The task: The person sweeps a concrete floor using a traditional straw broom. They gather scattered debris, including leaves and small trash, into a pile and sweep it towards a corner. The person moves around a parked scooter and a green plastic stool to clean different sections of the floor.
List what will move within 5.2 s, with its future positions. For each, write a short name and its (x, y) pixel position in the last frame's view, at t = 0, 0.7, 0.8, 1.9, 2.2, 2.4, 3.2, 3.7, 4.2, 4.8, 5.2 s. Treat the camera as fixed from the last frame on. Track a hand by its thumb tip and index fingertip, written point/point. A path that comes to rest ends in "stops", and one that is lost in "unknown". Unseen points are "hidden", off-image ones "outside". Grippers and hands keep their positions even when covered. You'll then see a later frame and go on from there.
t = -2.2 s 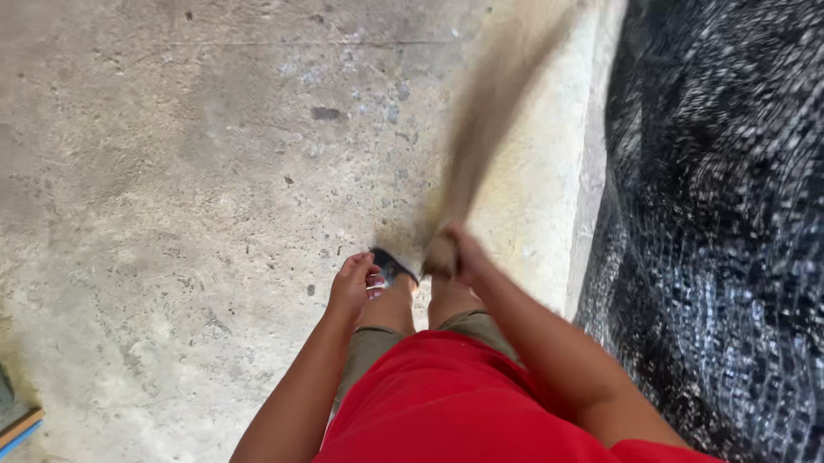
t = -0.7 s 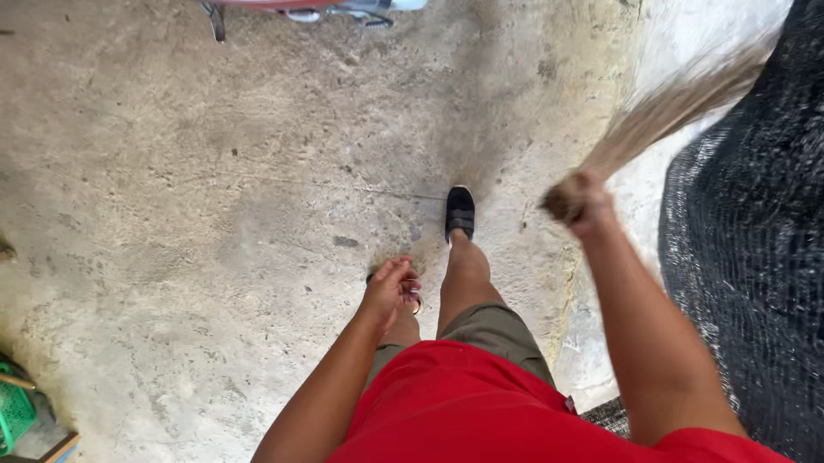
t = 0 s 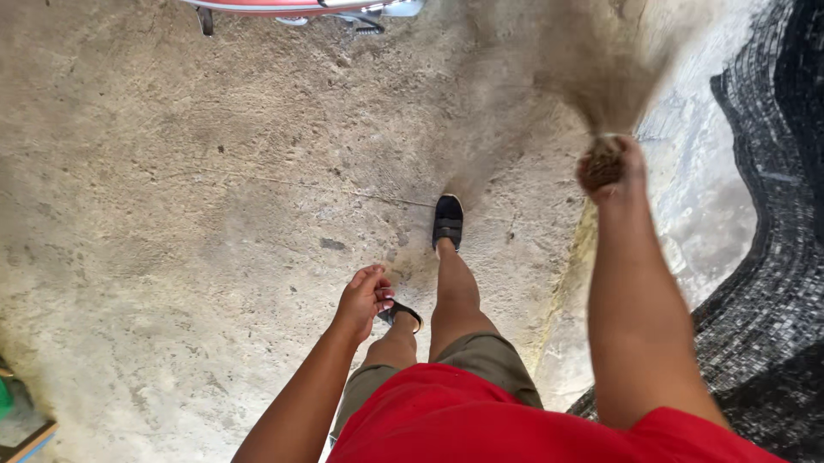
straw broom: (609, 96) (321, 292) (290, 335) outside outside outside outside outside outside outside outside
left hand: (378, 270)/(382, 270) (318, 363)/(326, 353) (313, 402)/(321, 390) outside outside outside outside outside outside outside outside
right hand: (609, 139)/(598, 141) (357, 321)/(358, 331) (333, 354)/(336, 362) outside outside outside outside outside outside outside outside

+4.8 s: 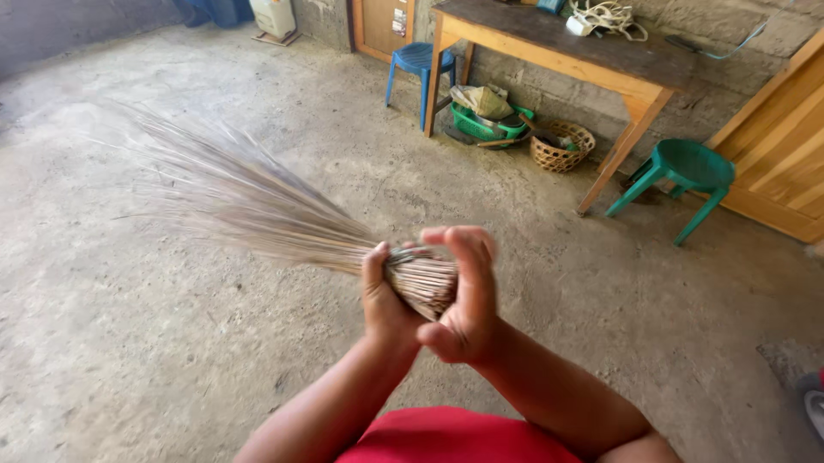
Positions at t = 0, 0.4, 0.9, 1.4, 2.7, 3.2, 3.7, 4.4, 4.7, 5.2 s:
straw broom: (303, 231) (319, 247) (313, 241) (380, 257) (301, 260) (415, 287) (448, 293) (522, 351) outside outside
left hand: (381, 246)/(404, 246) (385, 248)/(412, 244) (379, 273)/(409, 263) (419, 309)/(443, 298) (326, 273)/(339, 284) (383, 303)/(389, 313) (439, 319)/(433, 331) (517, 378)/(511, 392) outside outside
right hand: (425, 337)/(442, 232) (407, 321)/(442, 227) (371, 337)/(375, 228) (406, 339)/(398, 265) (409, 322)/(410, 329) (462, 387)/(460, 395) (427, 384)/(421, 386) outside outside outside

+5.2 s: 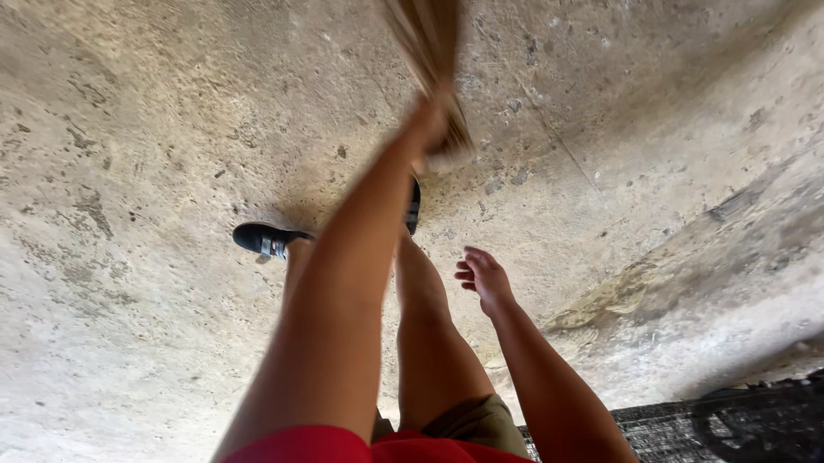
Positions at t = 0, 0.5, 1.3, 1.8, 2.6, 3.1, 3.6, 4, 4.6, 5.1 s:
straw broom: (431, 45) (401, 174) (416, 306) (497, 285) (648, 348) (666, 238) outside (822, 242) outside outside
left hand: (453, 88)/(465, 114) (323, 297)/(364, 286) (378, 411)/(380, 383) (454, 385)/(443, 361) (624, 361)/(608, 347) (690, 272)/(683, 262) (716, 207)/(706, 204) (760, 257)/(749, 257) (812, 335)/(798, 329) (696, 333)/(688, 324)
right hand: (472, 260)/(466, 252) (477, 271)/(470, 261) (396, 409)/(372, 390) (530, 358)/(513, 352) (638, 407)/(621, 406) (620, 370)/(604, 362) (804, 209)/(793, 209) (772, 307)/(749, 299) outside outside/(814, 376)

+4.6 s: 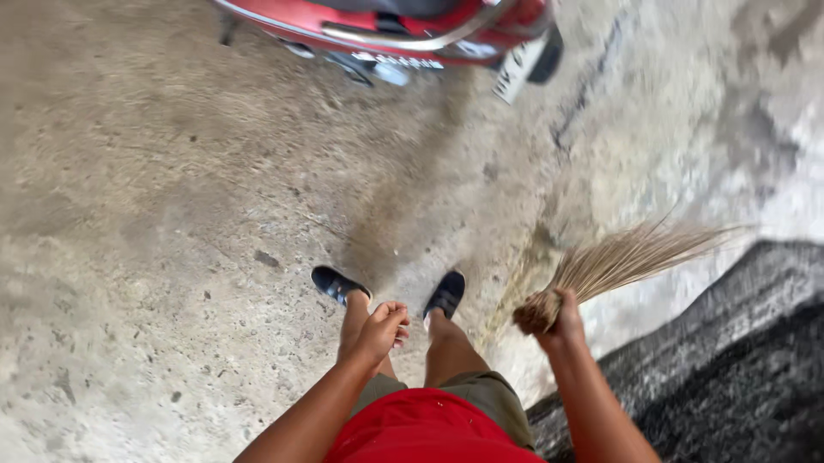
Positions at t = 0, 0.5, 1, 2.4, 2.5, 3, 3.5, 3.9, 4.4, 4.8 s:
straw broom: (605, 266) (261, 285) (194, 388) outside outside outside outside outside outside outside
left hand: (402, 309)/(406, 309) (273, 328)/(283, 324) (159, 404)/(170, 396) outside outside outside outside outside outside outside
right hand: (557, 291)/(537, 294) (297, 311)/(301, 328) (225, 369)/(233, 373) outside outside outside outside outside outside outside

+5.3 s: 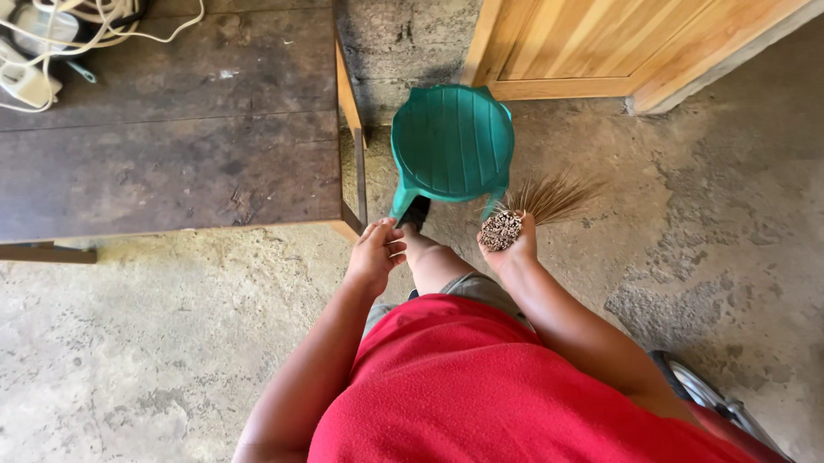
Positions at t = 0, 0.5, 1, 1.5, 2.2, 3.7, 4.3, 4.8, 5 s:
straw broom: (530, 210) (538, 205) (617, 178) (648, 142) (590, 129) (489, 46) (503, 73) (618, 189) (567, 159)
left hand: (386, 224)/(393, 223) (403, 215)/(409, 216) (534, 155)/(536, 159) (539, 131)/(542, 136) (504, 142)/(507, 145) (453, 62)/(458, 72) (468, 94)/(471, 104) (522, 129)/(522, 138) (548, 137)/(547, 145)
right hand: (523, 212)/(505, 212) (529, 209)/(513, 211) (626, 194)/(611, 198) (658, 155)/(642, 160) (597, 144)/(585, 152) (494, 63)/(479, 66) (501, 101)/(489, 106) (583, 200)/(573, 205) (551, 196)/(541, 204)

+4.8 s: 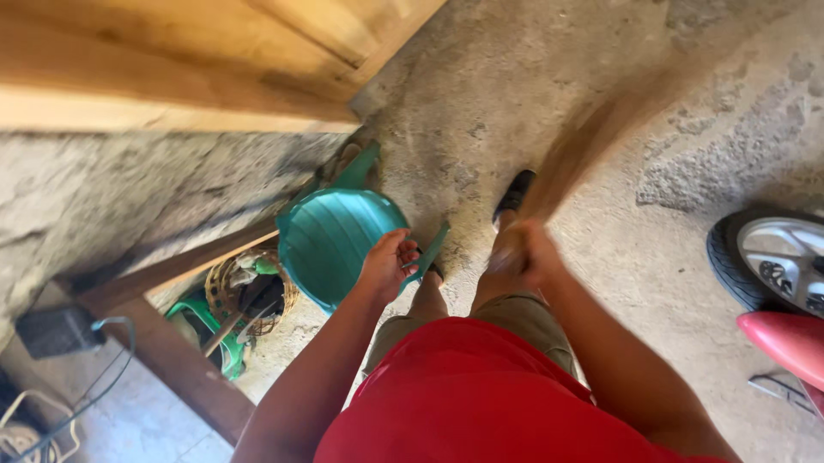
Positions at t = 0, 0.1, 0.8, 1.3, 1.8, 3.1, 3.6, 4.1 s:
straw broom: (560, 174) (482, 170) (523, 102) (765, 149) (665, 195) outside outside outside
left hand: (401, 232)/(409, 231) (434, 216)/(440, 216) (475, 203)/(479, 205) (476, 241)/(480, 241) (507, 267)/(510, 265) outside outside outside
right hand: (524, 222)/(519, 222) (485, 245)/(483, 247) (539, 156)/(528, 163) (683, 192)/(669, 194) (690, 255)/(692, 267) outside outside outside

